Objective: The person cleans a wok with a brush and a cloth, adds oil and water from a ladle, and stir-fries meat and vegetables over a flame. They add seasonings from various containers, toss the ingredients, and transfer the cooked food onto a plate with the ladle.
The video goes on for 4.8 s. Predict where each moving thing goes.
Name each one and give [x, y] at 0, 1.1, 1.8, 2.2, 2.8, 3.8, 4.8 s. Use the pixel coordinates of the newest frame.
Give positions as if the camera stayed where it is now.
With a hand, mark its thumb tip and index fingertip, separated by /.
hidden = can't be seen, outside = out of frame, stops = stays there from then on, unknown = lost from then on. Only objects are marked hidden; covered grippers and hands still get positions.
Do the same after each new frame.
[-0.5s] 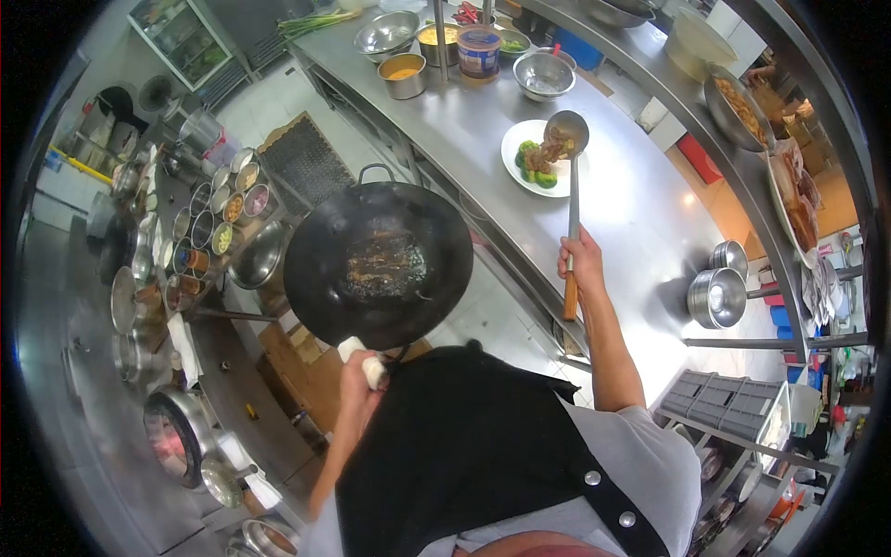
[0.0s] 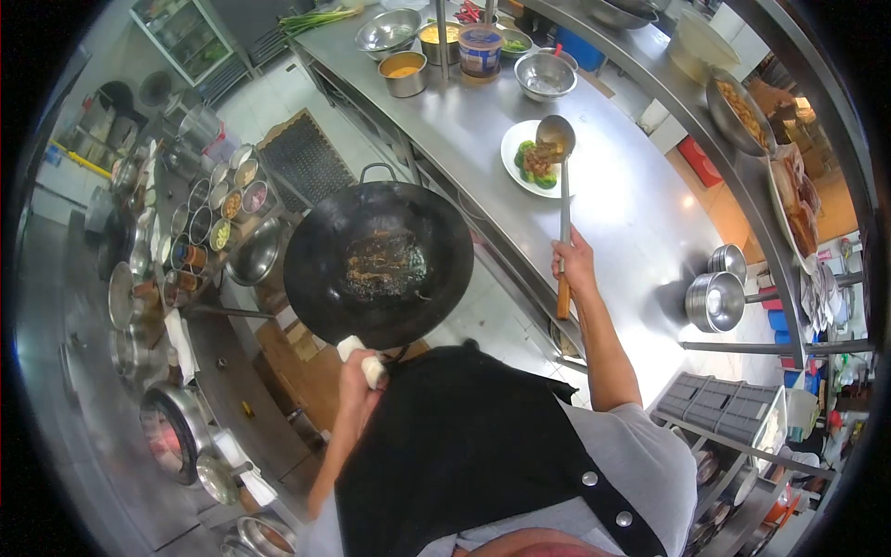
black wok: [379, 265] [403, 233] [427, 223] [414, 227] [350, 245] [365, 267] [270, 321]
long metal ladle with wooden handle: [565, 209] [568, 210] [570, 215] [563, 217] [450, 263] [565, 206] [378, 208]
left hand: [369, 350]/[368, 352] [379, 326]/[377, 329] [395, 310]/[393, 312] [386, 315]/[385, 319] [360, 329]/[359, 327] [355, 349]/[356, 352] [290, 387]/[291, 388]
right hand: [555, 245]/[562, 222] [564, 262]/[575, 236] [564, 266]/[576, 235] [557, 267]/[567, 238] [467, 306]/[464, 281] [570, 260]/[580, 225] [402, 282]/[406, 240]

